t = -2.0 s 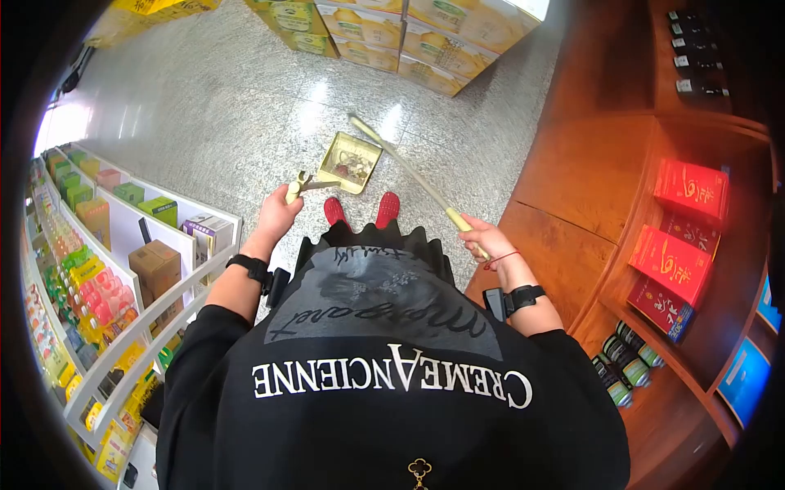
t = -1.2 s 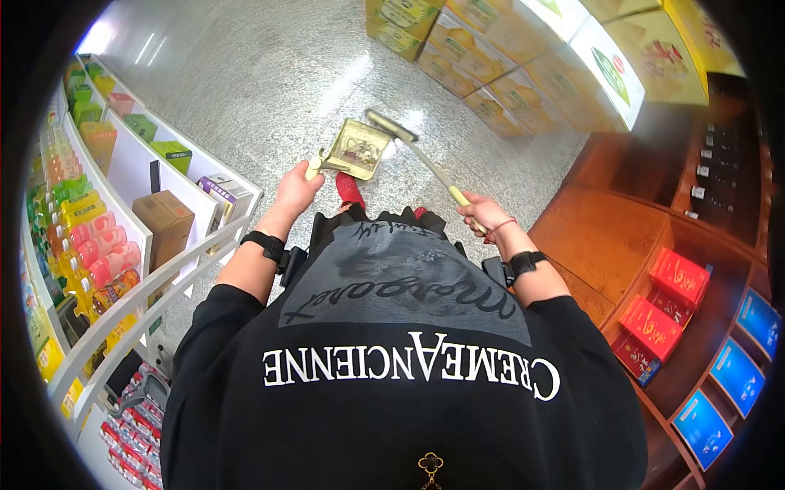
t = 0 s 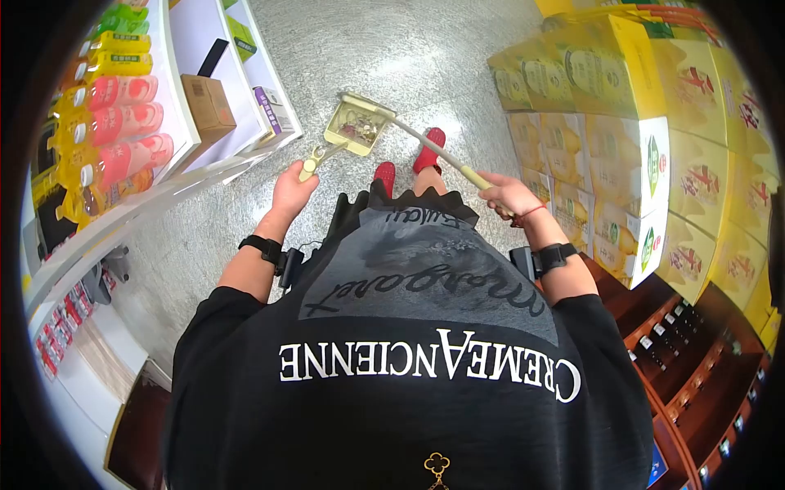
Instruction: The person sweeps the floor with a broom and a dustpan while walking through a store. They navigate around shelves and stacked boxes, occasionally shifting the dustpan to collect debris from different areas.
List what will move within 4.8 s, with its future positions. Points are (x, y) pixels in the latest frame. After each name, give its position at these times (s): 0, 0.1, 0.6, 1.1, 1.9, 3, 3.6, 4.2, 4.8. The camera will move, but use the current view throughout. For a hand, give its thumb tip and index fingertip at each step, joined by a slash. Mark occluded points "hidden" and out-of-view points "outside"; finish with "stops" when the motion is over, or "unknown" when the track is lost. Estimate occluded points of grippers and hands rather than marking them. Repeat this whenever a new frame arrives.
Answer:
pale green long-handled dustpan: (355, 127) (353, 122) (355, 96) (389, 36) outside outside outside outside hidden
pale green broom: (420, 137) (430, 122) (453, 44) (473, 30) outside outside outside outside outside
left hand: (314, 177)/(307, 175) (313, 178)/(306, 176) (314, 161)/(309, 163) (342, 72)/(333, 77) outside outside outside outside unknown
right hand: (482, 194)/(479, 176) (492, 178)/(490, 159) (478, 89)/(474, 78) (541, 69)/(528, 63) (536, 3)/(528, 4) outside outside outside outside

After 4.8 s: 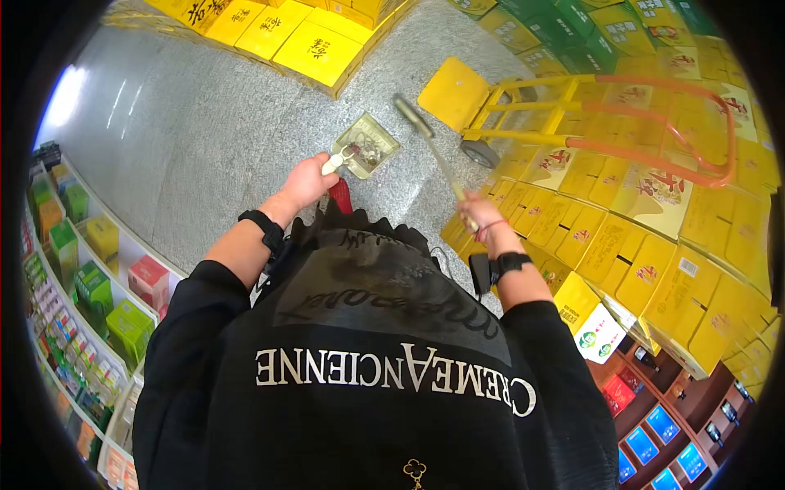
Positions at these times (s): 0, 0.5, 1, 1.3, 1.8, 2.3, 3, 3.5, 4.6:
pale green long-handled dustpan: (364, 148) (349, 110) (408, 66) (437, 48) (449, 34) (429, 25) (413, 29) (374, 71) (252, 232)
pale green broom: (439, 159) (454, 126) (484, 97) (500, 76) (527, 36) (487, 42) (477, 15) (441, 79) (294, 181)
left hand: (335, 177)/(328, 169) (323, 145)/(316, 138) (368, 91)/(359, 86) (398, 66)/(387, 62) (407, 56)/(395, 55) (399, 53)/(387, 54) (394, 71)/(384, 71) (362, 114)/(353, 113) (273, 271)/(268, 270)
right hand: (458, 203)/(456, 192) (485, 193)/(487, 181) (501, 141)/(498, 135) (551, 133)/(540, 127) (532, 58)/(529, 56) (544, 84)/(533, 75) (500, 49)/(495, 44) (510, 111)/(497, 100) (351, 165)/(352, 154)

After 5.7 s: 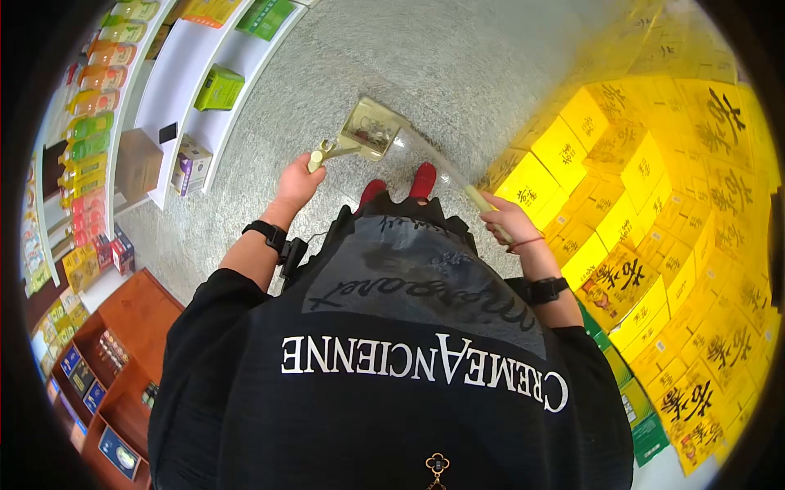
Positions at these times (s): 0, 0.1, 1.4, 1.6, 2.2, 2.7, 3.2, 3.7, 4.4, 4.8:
pale green long-handled dustpan: (369, 131) (371, 130) (281, 119) (269, 111) (254, 87) (276, 39) outside outside outside outside
pale green broom: (435, 153) (452, 134) (370, 14) outside (303, 52) outside outside outside outside outside
left hand: (322, 169)/(317, 159) (323, 168)/(315, 164) (263, 171)/(259, 173) (254, 164)/(251, 168) (248, 130)/(245, 137) (259, 85)/(255, 96) (277, 13)/(273, 23) outside outside outside
right hand: (483, 216)/(480, 195) (508, 205)/(505, 186) (442, 34)/(445, 27) (419, 6)/(425, 6) (360, 33)/(363, 33) outside outside outside outside outside

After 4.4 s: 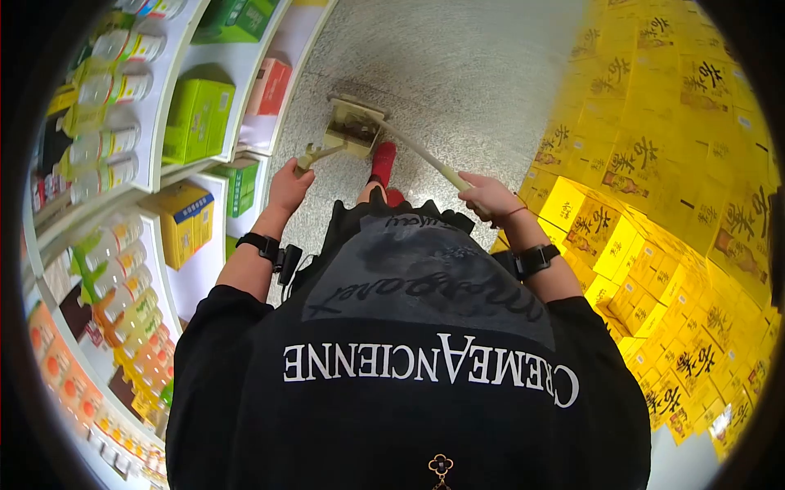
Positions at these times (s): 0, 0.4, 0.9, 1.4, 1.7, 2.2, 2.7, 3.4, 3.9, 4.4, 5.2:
pale green long-handled dustpan: (352, 130) (378, 86) (450, 72) (520, 61) (542, 53) (560, 46) (554, 21) outside outside outside outside
pale green broom: (415, 147) (514, 124) (513, 124) (590, 98) (600, 103) (593, 88) (608, 72) (584, 6) outside outside outside
left hand: (311, 173)/(304, 169) (324, 122)/(317, 116) (393, 88)/(384, 82) (473, 61)/(463, 55) (508, 49)/(497, 43) (538, 39)/(529, 33) (532, 12)/(524, 8) outside outside outside outside
right hand: (461, 195)/(453, 180) (527, 193)/(527, 184) (513, 178)/(512, 171) (596, 145)/(591, 141) (593, 126)/(591, 127) (618, 143)/(607, 137) (610, 91)/(607, 92) (608, 40)/(605, 44) outside outside outside

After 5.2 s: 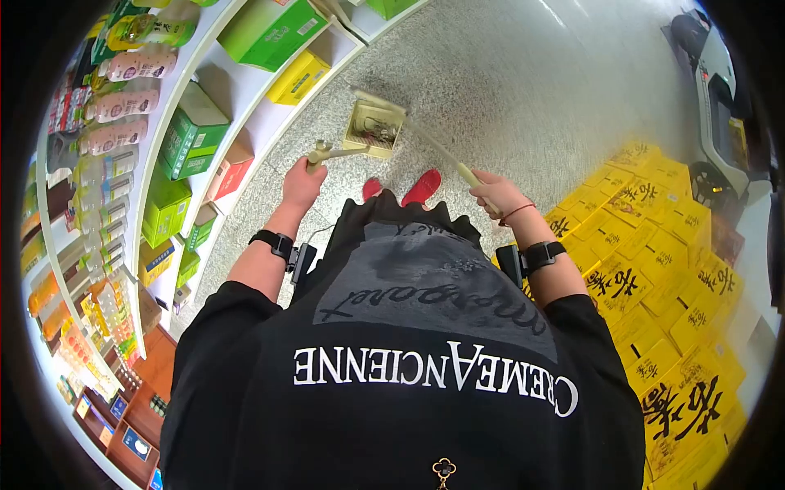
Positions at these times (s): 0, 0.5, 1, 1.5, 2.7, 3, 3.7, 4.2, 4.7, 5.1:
pale green long-handled dustpan: (373, 131) (355, 93) (362, 46) (407, 19) (602, 37) (624, 50) (629, 16) outside (646, 15) (680, 47)
pale green broom: (432, 141) (464, 25) (408, 53) (534, 4) (656, 154) (645, 127) (664, 109) (637, 32) (685, 87) (688, 91)
left hand: (324, 167)/(318, 163) (311, 140)/(305, 139) (315, 81)/(311, 83) (357, 46)/(349, 47) (576, 14)/(568, 10) (604, 28)/(599, 23) outside outside outside (668, 25)/(663, 20)
right hand: (472, 192)/(470, 173) (499, 78)/(497, 69) (478, 87)/(467, 77) (566, 60)/(562, 55) (649, 174)/(648, 176) (636, 148)/(632, 147) (661, 121)/(659, 125) (648, 58)/(642, 63) (685, 103)/(681, 107) (690, 106)/(685, 107)

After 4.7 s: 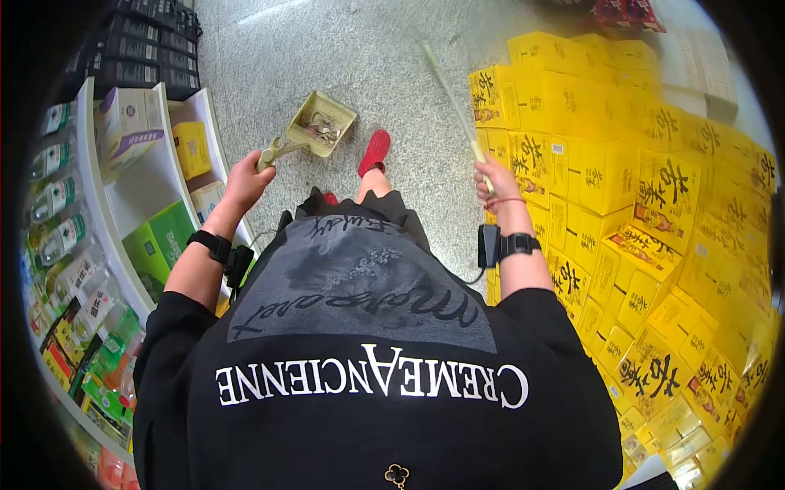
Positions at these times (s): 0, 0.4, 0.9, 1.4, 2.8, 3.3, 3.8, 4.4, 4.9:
pale green long-handled dustpan: (320, 126) (387, 54) (413, 13) outside outside outside outside outside outside
pale green broom: (456, 108) (464, 86) (510, 30) (458, 7) outside outside outside outside outside
left hand: (273, 167)/(264, 165) (341, 83)/(330, 81) (376, 29)/(366, 27) outside outside outside outside outside outside
right hand: (477, 164)/(478, 153) (486, 140)/(482, 130) (536, 87)/(532, 81) (466, 45)/(466, 44) (567, 6)/(559, 10) outside outside outside outside

